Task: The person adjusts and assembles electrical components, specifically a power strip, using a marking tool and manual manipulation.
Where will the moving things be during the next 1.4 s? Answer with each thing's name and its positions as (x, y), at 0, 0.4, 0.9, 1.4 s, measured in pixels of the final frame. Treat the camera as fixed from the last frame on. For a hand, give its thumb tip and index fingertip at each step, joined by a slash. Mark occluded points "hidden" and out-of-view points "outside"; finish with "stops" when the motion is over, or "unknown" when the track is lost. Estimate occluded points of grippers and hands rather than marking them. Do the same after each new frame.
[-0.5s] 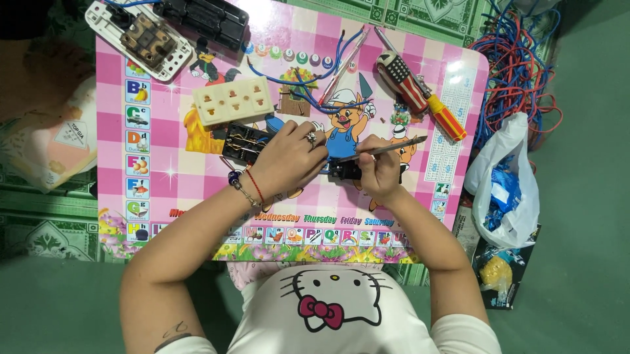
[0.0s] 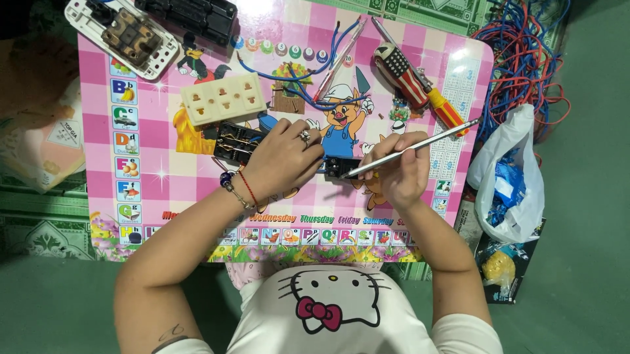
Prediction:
long thin metal marking tool: (411, 148) (405, 169) (380, 183) (377, 194)
right hand: (415, 149)/(401, 148) (403, 170)/(397, 171) (367, 192)/(360, 198) (364, 203)/(354, 207)

